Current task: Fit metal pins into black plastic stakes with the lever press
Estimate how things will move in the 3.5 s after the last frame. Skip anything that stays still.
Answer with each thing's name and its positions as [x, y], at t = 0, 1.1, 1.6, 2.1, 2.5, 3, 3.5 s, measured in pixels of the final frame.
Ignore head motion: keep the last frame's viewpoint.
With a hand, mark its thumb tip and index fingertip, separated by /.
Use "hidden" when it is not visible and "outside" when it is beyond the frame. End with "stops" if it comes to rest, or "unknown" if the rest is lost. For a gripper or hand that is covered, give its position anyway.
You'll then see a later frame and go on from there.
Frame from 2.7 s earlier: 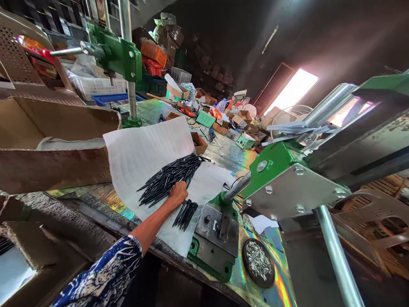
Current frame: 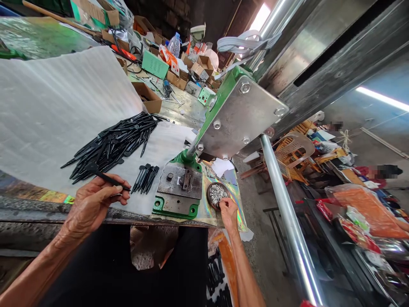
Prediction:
black plastic stake: [111, 181] [171, 197] [166, 197] [156, 198] [159, 202] [160, 203] [159, 199]
left hand: [124, 186]/[121, 182] [181, 205]/[179, 209] [180, 202]/[177, 208] [166, 200]/[169, 199] [164, 202]/[167, 203] [164, 202]/[167, 203] [169, 202]/[171, 203]
right hand: [220, 197]/[220, 201] [184, 213]/[180, 214] [180, 204]/[178, 208] [189, 205]/[187, 209] [176, 215]/[175, 211] [177, 213]/[178, 208] [179, 211]/[180, 208]

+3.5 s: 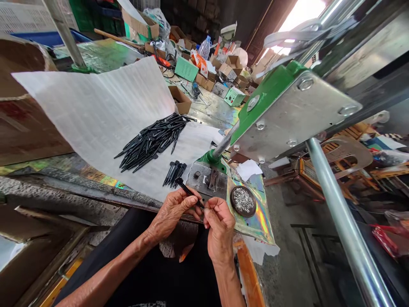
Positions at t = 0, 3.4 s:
black plastic stake: [190, 194] [225, 173]
steel press lever with red grip: [345, 223] [276, 186]
left hand: [200, 197]/[200, 199] [213, 179]/[217, 179]
right hand: [207, 208]/[208, 205] [244, 208]/[248, 214]

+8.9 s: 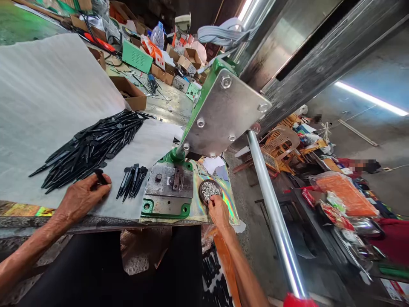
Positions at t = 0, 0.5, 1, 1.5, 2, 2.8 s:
black plastic stake: [101, 177] [99, 178] [124, 192] [142, 212] [140, 212] [155, 194]
left hand: [111, 188]/[109, 184] [113, 185]/[109, 184] [141, 197]/[138, 196] [150, 215]/[150, 211] [147, 214]/[148, 212] [164, 198]/[164, 200]
right hand: [211, 201]/[209, 201] [213, 200]/[211, 203] [202, 204]/[202, 208] [163, 224]/[164, 230] [161, 226]/[162, 232] [169, 211]/[167, 206]

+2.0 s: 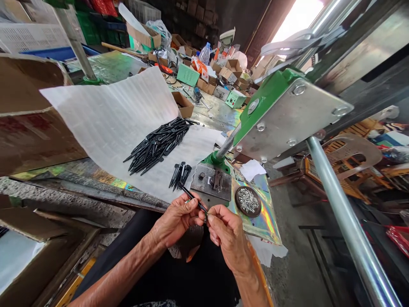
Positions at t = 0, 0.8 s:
black plastic stake: [193, 199] [204, 187]
left hand: [200, 201]/[198, 200] [211, 191]/[210, 193]
right hand: [209, 215]/[209, 221] [215, 203]/[212, 200]

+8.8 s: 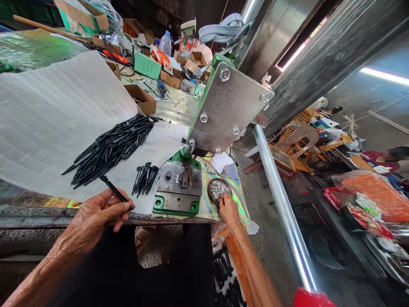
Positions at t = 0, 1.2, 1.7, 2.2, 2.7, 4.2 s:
black plastic stake: [116, 191] [141, 195] [146, 206] [140, 207] [146, 203] [181, 165]
left hand: [132, 199]/[128, 201] [155, 205]/[154, 203] [153, 210]/[155, 205] [144, 210]/[148, 207] [153, 206]/[155, 206] [182, 172]/[183, 173]

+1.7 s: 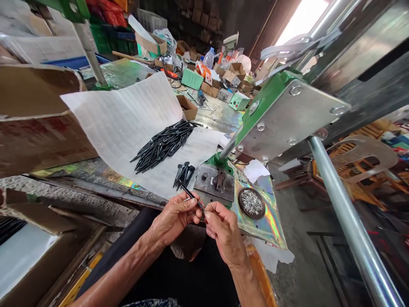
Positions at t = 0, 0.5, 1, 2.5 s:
black plastic stake: [192, 197] [187, 197] [191, 195] [219, 167]
left hand: [199, 201]/[198, 198] [192, 199]/[192, 198] [199, 197]/[198, 198] [220, 173]/[220, 174]

